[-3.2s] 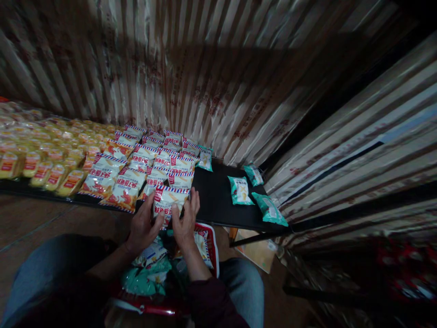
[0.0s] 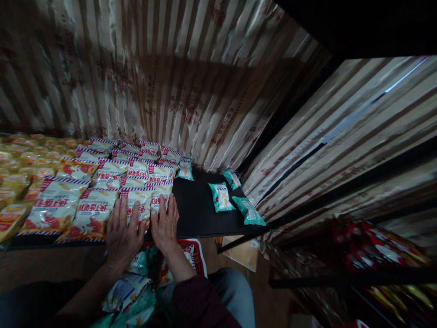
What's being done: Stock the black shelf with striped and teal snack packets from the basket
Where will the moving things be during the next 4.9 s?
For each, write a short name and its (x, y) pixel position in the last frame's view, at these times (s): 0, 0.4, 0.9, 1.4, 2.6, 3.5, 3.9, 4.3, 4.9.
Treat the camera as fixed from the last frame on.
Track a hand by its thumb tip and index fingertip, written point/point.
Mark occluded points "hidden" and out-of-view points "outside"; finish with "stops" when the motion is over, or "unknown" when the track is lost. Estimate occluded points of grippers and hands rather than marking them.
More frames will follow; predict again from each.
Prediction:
striped shrimp snack packet: (186, 258) (186, 258) (186, 258) (186, 258) (167, 267) (171, 267) (172, 275) (172, 285) (163, 280)
left hand: (145, 220)/(139, 202) (144, 220)/(136, 203) (143, 220)/(135, 202) (143, 221)/(139, 202) (156, 275)/(161, 256) (160, 275)/(165, 262) (162, 267)/(162, 252) (160, 282)/(159, 270) (155, 281)/(157, 270)
right hand: (156, 213)/(162, 196) (154, 214)/(163, 197) (155, 215)/(162, 197) (154, 216)/(162, 197) (179, 268)/(183, 249) (185, 262)/(190, 251) (188, 265)/(191, 253) (187, 270)/(184, 253) (189, 262)/(181, 252)

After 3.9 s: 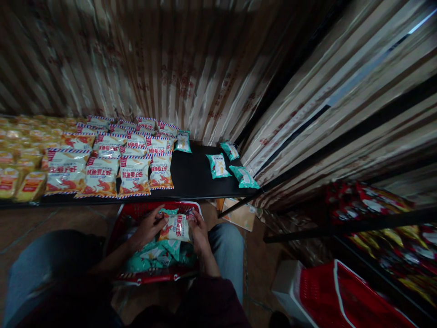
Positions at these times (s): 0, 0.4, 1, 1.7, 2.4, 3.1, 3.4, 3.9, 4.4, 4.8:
striped shrimp snack packet: (176, 227) (174, 231) (166, 227) (181, 219) (169, 223) (158, 214) (136, 200) (100, 182) (94, 175) (97, 172)
left hand: (166, 219)/(166, 210) (165, 227)/(164, 220) (159, 224)/(162, 221) (177, 221)/(179, 215) (166, 216)/(168, 213) (153, 211)/(154, 205) (130, 196)/(136, 191) (92, 181)/(94, 181) (82, 176)/(87, 183) (86, 174)/(87, 173)
right hand: (188, 217)/(191, 211) (186, 218)/(184, 208) (187, 213)/(181, 208) (191, 212)/(186, 207) (177, 214)/(172, 209) (166, 205)/(163, 203) (143, 200)/(147, 190) (102, 202)/(123, 176) (98, 193)/(113, 172) (99, 187)/(115, 168)

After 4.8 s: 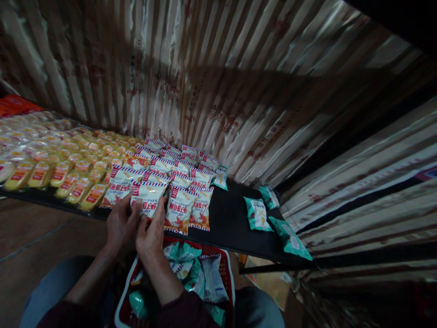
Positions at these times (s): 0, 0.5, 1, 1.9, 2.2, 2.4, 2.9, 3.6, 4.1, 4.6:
left hand: (140, 201)/(136, 196) (142, 200)/(136, 189) (144, 200)/(137, 188) (158, 207)/(153, 191) (159, 207)/(153, 191) (159, 207)/(156, 191) (165, 209)/(160, 191) (167, 212)/(161, 194) (191, 285)/(194, 283) (162, 280)/(167, 263)
right hand: (146, 216)/(162, 199) (148, 213)/(160, 196) (147, 210)/(160, 193) (183, 213)/(198, 199) (182, 212)/(196, 198) (180, 211)/(195, 197) (180, 208)/(192, 196) (181, 215)/(195, 200) (224, 274)/(218, 263) (203, 283)/(213, 267)

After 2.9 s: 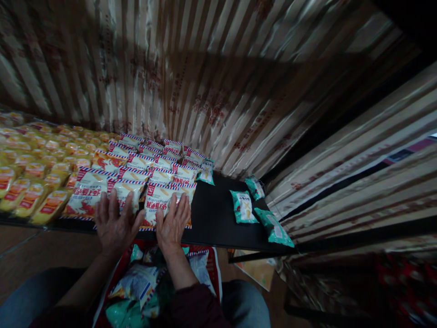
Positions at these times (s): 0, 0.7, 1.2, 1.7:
striped shrimp snack packet: (126, 200) (120, 208) stops
left hand: (143, 212)/(134, 193) (145, 215)/(133, 196) (174, 290)/(178, 286) (144, 287)/(151, 267)
right hand: (160, 209)/(174, 195) (161, 217)/(176, 199) (209, 274)/(203, 262) (190, 282)/(201, 263)

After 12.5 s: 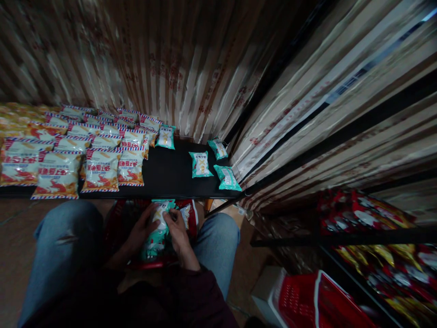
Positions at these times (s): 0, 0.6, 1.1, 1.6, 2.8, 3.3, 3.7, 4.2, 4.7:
teal snack packet: (160, 220) (165, 222) (165, 217) (167, 222) (173, 202) (178, 189) (173, 188) (177, 171) (174, 162)
left hand: (158, 220)/(158, 206) (165, 218)/(163, 213) (158, 213)/(160, 212) (160, 216)/(164, 214) (169, 188)/(166, 194) (173, 171)/(171, 177) unknown
right hand: (165, 213)/(168, 210) (170, 224)/(173, 208) unknown

